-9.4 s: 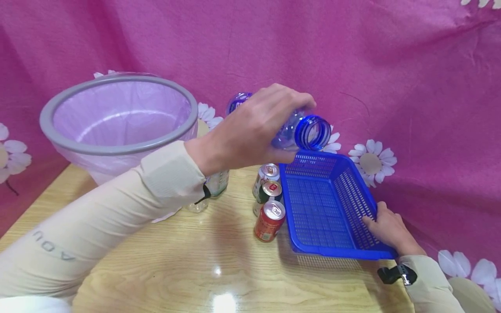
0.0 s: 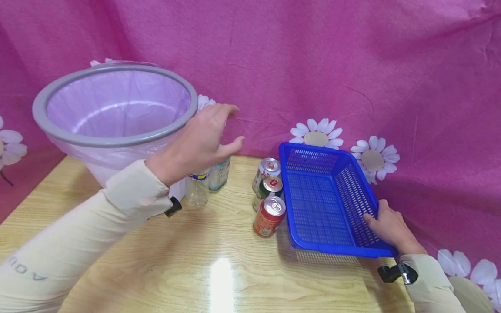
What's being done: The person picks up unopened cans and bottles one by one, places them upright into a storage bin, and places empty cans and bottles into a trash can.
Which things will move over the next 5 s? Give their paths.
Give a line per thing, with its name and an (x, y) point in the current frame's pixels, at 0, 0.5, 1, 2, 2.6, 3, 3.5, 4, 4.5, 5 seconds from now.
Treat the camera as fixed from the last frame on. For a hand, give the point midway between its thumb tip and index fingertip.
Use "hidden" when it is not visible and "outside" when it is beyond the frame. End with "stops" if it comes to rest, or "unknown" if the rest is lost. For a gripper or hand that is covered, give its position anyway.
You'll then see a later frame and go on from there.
clear plastic bottle with blue neck ring: (198, 179) (198, 179) (198, 179) (198, 179) (198, 179) (201, 179) (203, 179) (206, 176) (212, 176) (211, 174)
left hand: (245, 126) (240, 134) (235, 136) (227, 141) (228, 137) (227, 140) (226, 144) (228, 148) (232, 156) (233, 157)

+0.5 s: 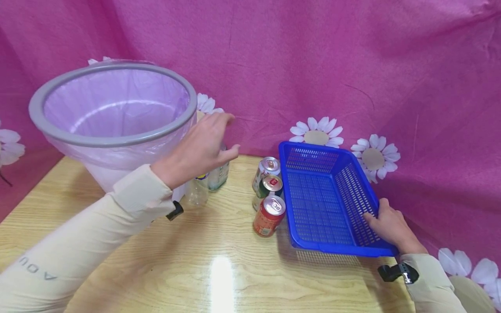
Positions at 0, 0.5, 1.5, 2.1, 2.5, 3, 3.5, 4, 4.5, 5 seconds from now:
clear plastic bottle with blue neck ring: (198, 181) (198, 181) (198, 181) (198, 181) (201, 179) (203, 179) (206, 175) (211, 176) stops
left hand: (240, 133) (235, 135) (227, 140) (227, 136) (226, 140) (225, 144) (227, 148) (232, 155) (232, 157) (229, 159)

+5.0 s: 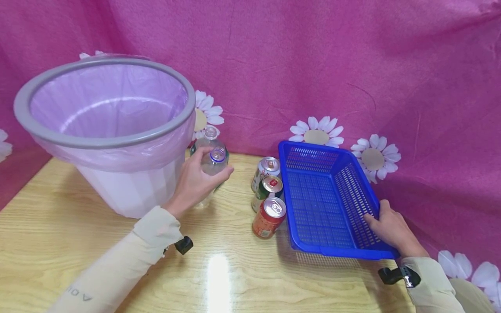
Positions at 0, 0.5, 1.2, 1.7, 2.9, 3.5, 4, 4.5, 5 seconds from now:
left hand: (228, 160) (226, 162) (223, 164) (217, 164) (215, 168) stops

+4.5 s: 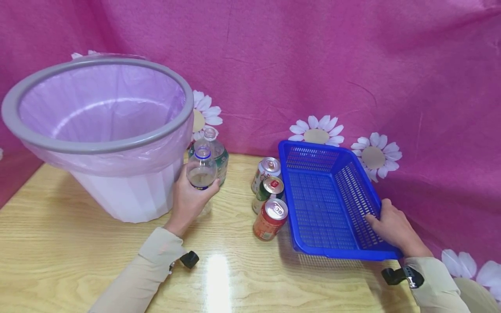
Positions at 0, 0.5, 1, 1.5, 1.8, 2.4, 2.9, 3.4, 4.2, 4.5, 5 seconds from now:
clear plastic bottle with blue neck ring: (201, 177) (202, 177) (203, 178) (202, 178) (204, 179) (209, 180) (210, 178) (210, 175) (214, 169) (216, 166) (222, 162)
left hand: (215, 171) (216, 173) (217, 173) (217, 173) (218, 174) (223, 176) (224, 175) (226, 172) (229, 166) (232, 163) (238, 159)

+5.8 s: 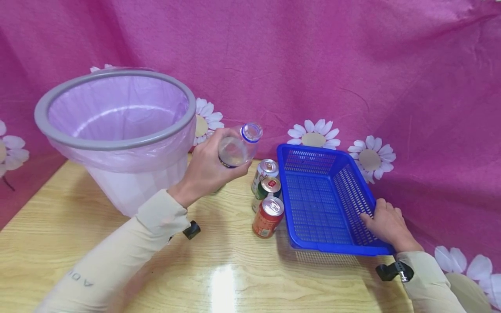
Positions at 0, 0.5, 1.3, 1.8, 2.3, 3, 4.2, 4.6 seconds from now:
clear plastic bottle with blue neck ring: (232, 151) (237, 146) (244, 141) (246, 143) (249, 142) (248, 141) (240, 129) (228, 125)
left hand: (247, 151) (250, 144) (257, 140) (261, 142) (266, 141) (267, 141) (257, 124) (247, 122)

